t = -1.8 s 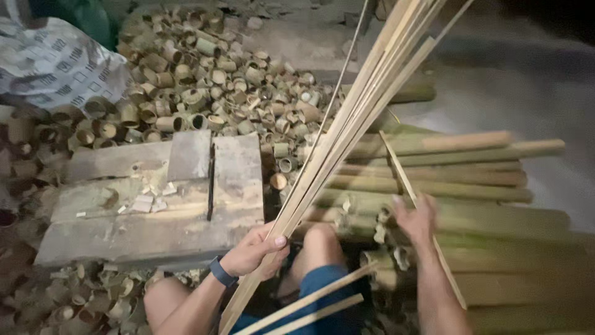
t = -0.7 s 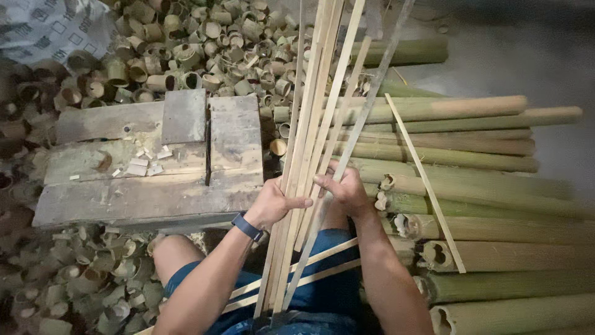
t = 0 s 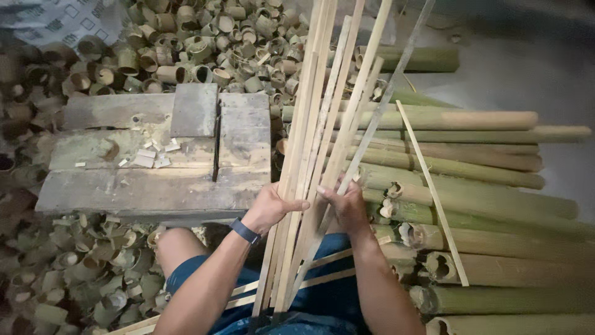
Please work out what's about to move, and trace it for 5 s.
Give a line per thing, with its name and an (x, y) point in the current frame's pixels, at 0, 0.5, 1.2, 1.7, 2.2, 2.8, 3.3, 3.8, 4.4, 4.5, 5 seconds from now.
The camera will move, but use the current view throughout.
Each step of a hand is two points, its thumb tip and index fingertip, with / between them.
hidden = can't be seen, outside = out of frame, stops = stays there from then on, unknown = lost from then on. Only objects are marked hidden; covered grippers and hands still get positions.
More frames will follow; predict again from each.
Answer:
bundle of thin bamboo strips: (321, 149) (313, 148) (309, 145) (312, 146) (309, 154) (312, 161) (312, 156) (305, 156) (300, 155) stops
left hand: (307, 205)/(307, 190) (299, 208)/(300, 194) (299, 215)/(297, 195) (295, 211)/(303, 197) (289, 210)/(292, 197) (285, 202)/(284, 198) (278, 176)/(285, 174) (280, 190)/(292, 182) (274, 197)/(285, 181) (274, 199)/(286, 183) (279, 215)/(285, 173)
right hand: (322, 188)/(323, 175) (318, 194)/(318, 174) (311, 197)/(304, 176) (299, 192)/(305, 176) (309, 193)/(303, 178) (307, 203)/(307, 188) (323, 210)/(308, 192) (315, 202)/(312, 192) (298, 197)/(301, 190) (297, 195)/(300, 186) (289, 197)/(282, 178)

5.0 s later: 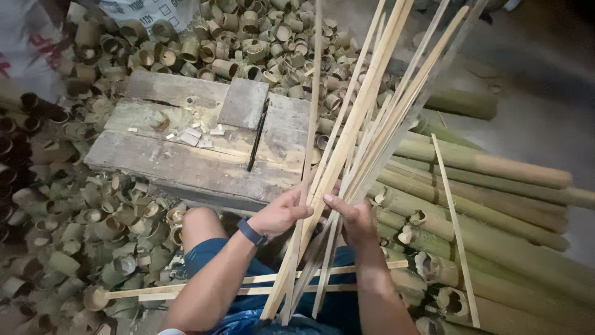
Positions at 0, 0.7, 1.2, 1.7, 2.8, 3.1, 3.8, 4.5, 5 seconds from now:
bundle of thin bamboo strips: (344, 163) (363, 162) (364, 172) (367, 165) (363, 146) (362, 143) (366, 137) (387, 137) (350, 62)
pair of flat bamboo slats: (258, 285) (258, 285) (258, 285) (258, 285) (258, 285) (258, 285) (258, 285) (258, 285) (257, 297)
left hand: (312, 213)/(324, 175) (322, 211)/(318, 188) (336, 231)/(337, 215) (351, 250)/(344, 212) (339, 231)/(345, 228) (344, 215)/(352, 202) (360, 209)/(361, 211) (375, 219)/(378, 218) unknown
right hand: (327, 197)/(322, 179) (340, 192)/(335, 184) (358, 207)/(345, 180) (351, 190)/(349, 177) (354, 185)/(364, 160) (358, 209)/(362, 182) (338, 233)/(330, 233) (371, 227)/(363, 226) (355, 100)/(356, 101)

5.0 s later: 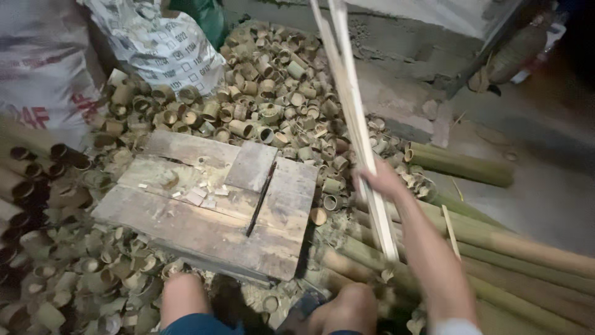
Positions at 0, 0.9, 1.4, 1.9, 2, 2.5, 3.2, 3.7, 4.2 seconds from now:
bundle of thin bamboo strips: (358, 130) (302, 121) stops
single thin bamboo strip: (453, 237) (470, 304) outside outside outside outside (381, 285) (356, 256) (357, 231)
pale green bamboo tube: (456, 293) (456, 293) (456, 293) (456, 293) (456, 293) (486, 324) (349, 280) (343, 261) (360, 243)
right hand: (360, 173)/(362, 172) (468, 321)/(477, 324) outside outside outside outside (386, 288)/(387, 274) (395, 279)/(396, 259) (356, 265)/(368, 239)

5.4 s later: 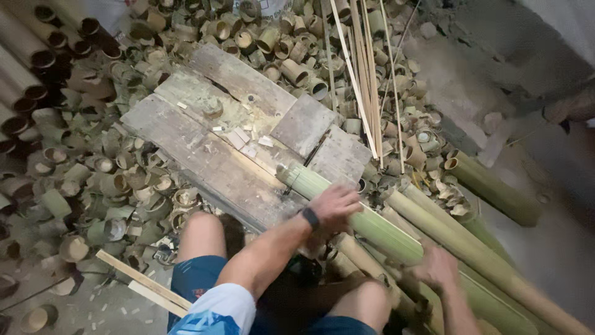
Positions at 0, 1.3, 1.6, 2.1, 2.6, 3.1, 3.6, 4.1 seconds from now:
single thin bamboo strip: (409, 233) (402, 289) (395, 289) (376, 295) (374, 328) (589, 313) (398, 288) (401, 256)
pale green bamboo tube: (395, 240) (395, 297) (382, 298) (375, 305) outside outside (375, 272) (386, 259)
short bamboo offcut ring: (288, 173) (282, 157) (275, 92) hidden hidden hidden hidden hidden
left hand: (351, 223)/(360, 205) (283, 156)/(290, 141) (274, 135)/(268, 127) (305, 247)/(293, 231) (292, 283)/(286, 276) (372, 290)/(378, 237) (345, 228)/(342, 220) (339, 246)/(347, 216)
right hand: (403, 271)/(418, 246) (400, 328)/(416, 298) (391, 330)/(410, 307) (399, 321)/(404, 306) (384, 331)/(370, 310) (473, 309)/(503, 292) (384, 300)/(404, 272) (399, 281)/(405, 259)

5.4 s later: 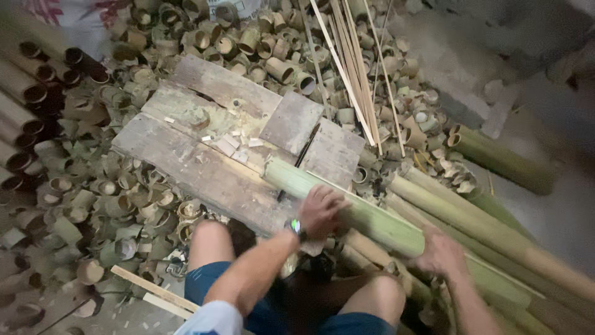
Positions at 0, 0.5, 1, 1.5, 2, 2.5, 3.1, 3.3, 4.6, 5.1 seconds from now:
single thin bamboo strip: (418, 231) (419, 228) (423, 224) (436, 300) outside outside outside outside outside (387, 312)
pale green bamboo tube: (395, 233) (395, 231) (399, 225) (424, 314) outside outside outside outside (497, 179) (497, 179)
left hand: (346, 223)/(350, 200) (344, 206)/(351, 195) (347, 219)/(351, 187) (280, 274)/(298, 246) (336, 295)/(358, 265) (326, 289)/(351, 264) outside/(373, 307) outside/(371, 334) outside/(424, 319) (282, 253)/(282, 243)
right hand: (407, 263)/(420, 233) (411, 259)/(423, 234) (411, 251)/(420, 226) outside/(439, 304) outside outside outside outside outside outside/(415, 327)

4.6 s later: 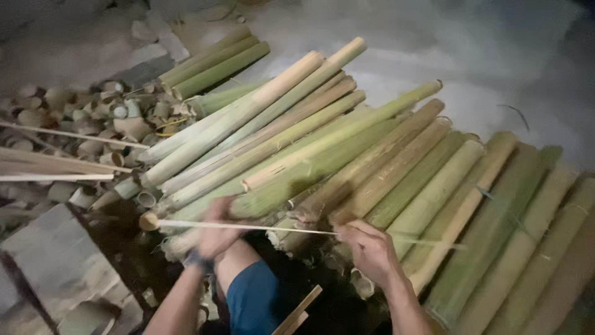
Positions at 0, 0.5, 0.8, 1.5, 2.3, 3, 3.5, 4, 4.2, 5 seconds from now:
single thin bamboo strip: (311, 232) (214, 234) (213, 221) (220, 175) (191, 177) (150, 179) (155, 170) (150, 168) (151, 168) hidden
green bamboo tube: (311, 170) (218, 245) (210, 238) (218, 191) (185, 196) (157, 190) (156, 185) (153, 182) (154, 179) (222, 207)
left hand: (247, 229)/(235, 202) outside (62, 329)/(47, 315) (114, 265)/(113, 265) (127, 263)/(90, 243) (105, 242)/(81, 232) (91, 238)/(68, 232) (104, 235)/(73, 225) (103, 235)/(73, 219) outside
right hand: (339, 237)/(332, 228) (245, 227)/(235, 214) (262, 205)/(251, 191) (251, 184)/(227, 164) (220, 187)/(201, 173) (167, 203)/(148, 181) (176, 194)/(160, 167) (170, 192)/(159, 168) (175, 190)/(163, 167) (233, 220)/(211, 194)

